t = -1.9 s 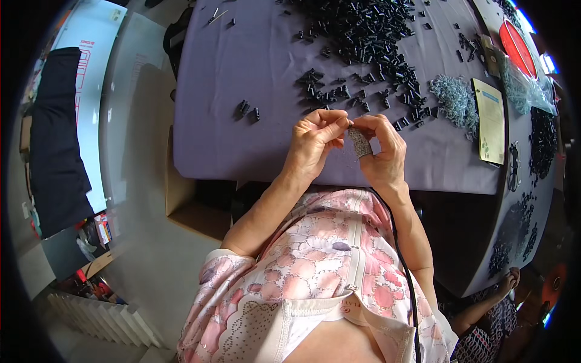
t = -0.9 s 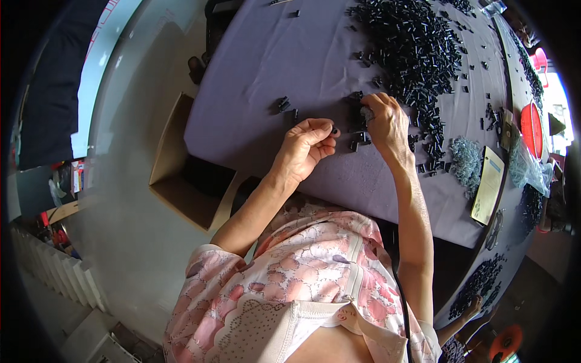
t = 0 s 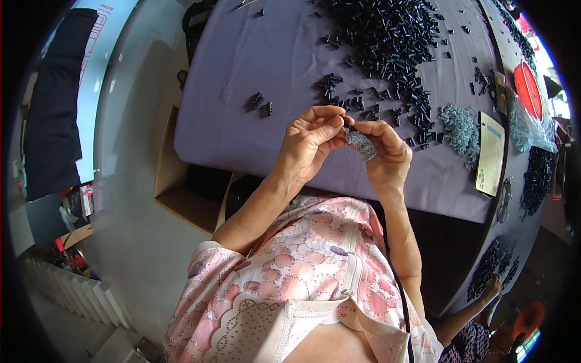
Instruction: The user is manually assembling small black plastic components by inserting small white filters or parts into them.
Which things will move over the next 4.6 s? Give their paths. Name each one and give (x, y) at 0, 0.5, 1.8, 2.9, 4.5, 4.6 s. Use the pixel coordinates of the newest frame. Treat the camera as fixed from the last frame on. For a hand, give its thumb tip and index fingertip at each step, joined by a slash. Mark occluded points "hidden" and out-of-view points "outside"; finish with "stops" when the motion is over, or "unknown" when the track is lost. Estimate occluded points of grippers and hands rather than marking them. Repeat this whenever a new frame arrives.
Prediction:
small black plastic clip piece: (346, 122) (347, 119) (346, 122) (365, 136) hidden hidden
small black plastic clip piece: (351, 128) (353, 128) (349, 130) (365, 141) hidden hidden
left hand: (335, 119)/(340, 109) (341, 123)/(345, 107) (339, 127)/(344, 106) (355, 139)/(355, 109) (274, 111)/(276, 106) (277, 109)/(279, 104)
right hand: (359, 144)/(357, 127) (359, 144)/(360, 131) (352, 138)/(367, 130) (352, 150)/(355, 128) (445, 157)/(445, 148) (446, 157)/(446, 149)

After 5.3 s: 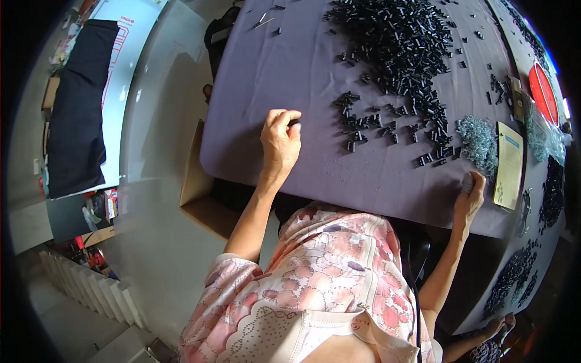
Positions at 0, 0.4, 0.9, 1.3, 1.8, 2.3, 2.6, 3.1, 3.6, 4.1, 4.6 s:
small black plastic clip piece: hidden hidden hidden hidden hidden (356, 120) (324, 120) (321, 127) (316, 127) (328, 121) (350, 129)
left hand: (296, 124)/(298, 117) (283, 122)/(278, 114) (296, 119)/(291, 111) (333, 123)/(331, 115) (353, 121)/(354, 114) (356, 124)/(357, 115) (325, 122)/(323, 115) (323, 133)/(319, 123) (316, 130)/(315, 122) (321, 122)/(325, 115) (340, 127)/(346, 121)
right hand: (471, 181)/(473, 172) (472, 188)/(475, 177) (470, 188)/(474, 176) (468, 191)/(473, 174) (467, 194)/(471, 176) (430, 166)/(424, 143) (369, 124)/(363, 110) (365, 128)/(364, 116) (379, 127)/(380, 116) (490, 115)/(494, 107) (384, 157)/(384, 141)

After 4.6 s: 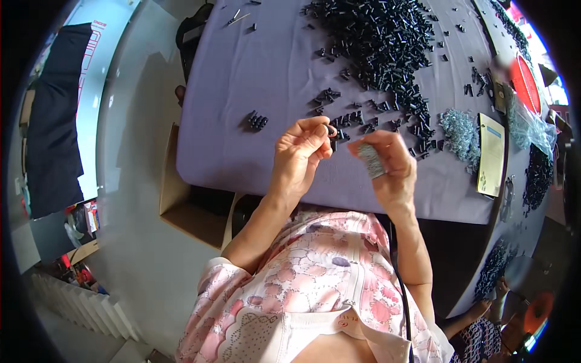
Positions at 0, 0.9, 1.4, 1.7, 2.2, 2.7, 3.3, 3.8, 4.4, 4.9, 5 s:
small black plastic clip piece: (330, 130) (344, 146) (340, 151) (315, 142) (308, 136) (315, 135) (323, 133) (334, 136) stops
left hand: (319, 128)/(325, 121) (333, 144)/(339, 138) (330, 153)/(333, 147) (306, 141)/(310, 136) (300, 134)/(302, 130) unknown
right hand: (366, 157)/(366, 141) (360, 161)/(353, 149) (338, 166)/(347, 157) (344, 129)/(332, 122) (327, 117)/(324, 112) (325, 118)/(325, 115) (355, 147)/(343, 128) (352, 157)/(349, 144) (355, 158)/(347, 146) (350, 155)/(352, 145) (350, 154)/(352, 146)

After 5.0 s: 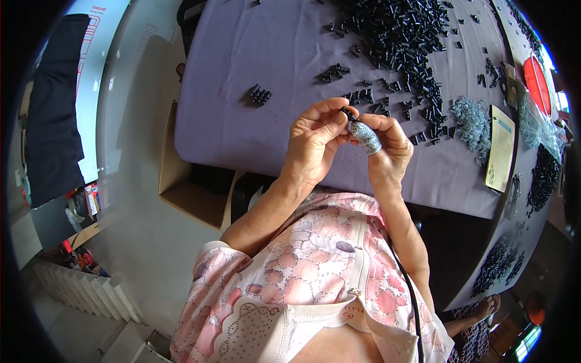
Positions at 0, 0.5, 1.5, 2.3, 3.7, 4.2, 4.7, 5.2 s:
small black plastic clip piece: (346, 113) (346, 114) (348, 126) (353, 130) (328, 124) (277, 107) hidden hidden
small black plastic clip piece: (353, 119) (352, 121) (351, 134) (354, 137) hidden hidden hidden hidden
left hand: (340, 115)/(344, 100) (340, 118)/(343, 103) (342, 127)/(341, 103) (346, 131)/(346, 108) (327, 120)/(329, 113) (281, 110)/(279, 101) (281, 110)/(280, 103) (320, 84)/(323, 78)
right hand: (360, 131)/(362, 123) (360, 132)/(362, 125) (345, 144)/(345, 113) (340, 151)/(344, 121) (440, 156)/(443, 149) (461, 151)/(463, 140) (465, 151)/(466, 144) (463, 161)/(466, 145)

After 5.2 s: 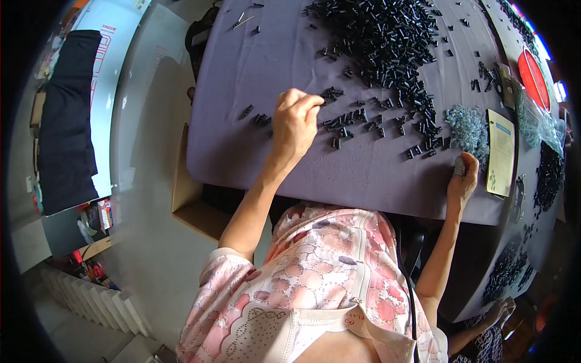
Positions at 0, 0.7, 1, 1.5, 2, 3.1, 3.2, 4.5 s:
small black plastic clip piece: hidden hidden hidden hidden (341, 93) (346, 138) (345, 137) (326, 143)
left hand: (317, 108)/(319, 102) (327, 91)/(326, 93) (342, 116)/(349, 120) (347, 116)/(349, 111) (340, 95)/(341, 87) (341, 135)/(341, 133) (341, 136)/(340, 134) (317, 138)/(321, 133)
right hand: (463, 170)/(464, 153) (460, 172)/(464, 157) (391, 158)/(388, 136) (380, 154)/(376, 134) (388, 155)/(385, 139) (361, 163)/(357, 142) (361, 163)/(356, 143) (363, 128)/(349, 116)

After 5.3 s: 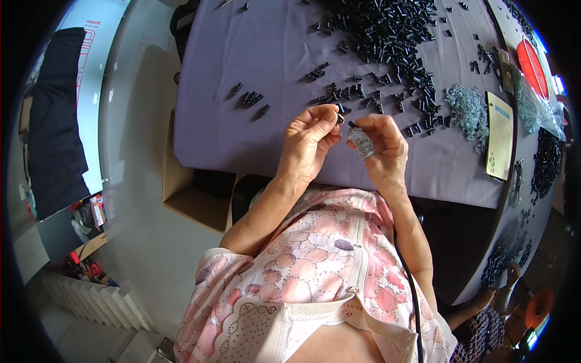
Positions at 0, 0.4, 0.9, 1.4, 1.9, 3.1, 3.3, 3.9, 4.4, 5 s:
small black plastic clip piece: (340, 113) (345, 117) (344, 118) (347, 121) (348, 120) (347, 120) (347, 119) (353, 133) (357, 132) hidden
small black plastic clip piece: (352, 124) (350, 126) (350, 124) (353, 127) (354, 128) (353, 128) (352, 128) (354, 141) (359, 135) hidden
left hand: (329, 113)/(333, 108) (337, 116)/(340, 108) (338, 120)/(342, 108) (345, 124)/(344, 115) (347, 126)/(346, 112) (345, 124)/(348, 108) (347, 126)/(348, 109) (346, 133)/(344, 109) (347, 137)/(344, 115) (272, 109)/(268, 104)
right hand: (359, 141)/(355, 120) (353, 140)/(356, 128) (353, 140)/(356, 128) (360, 140)/(358, 130) (360, 138)/(361, 131) (358, 138)/(364, 132) (353, 140)/(365, 132) (344, 153)/(346, 127) (349, 145)/(348, 128) (364, 148)/(355, 124)

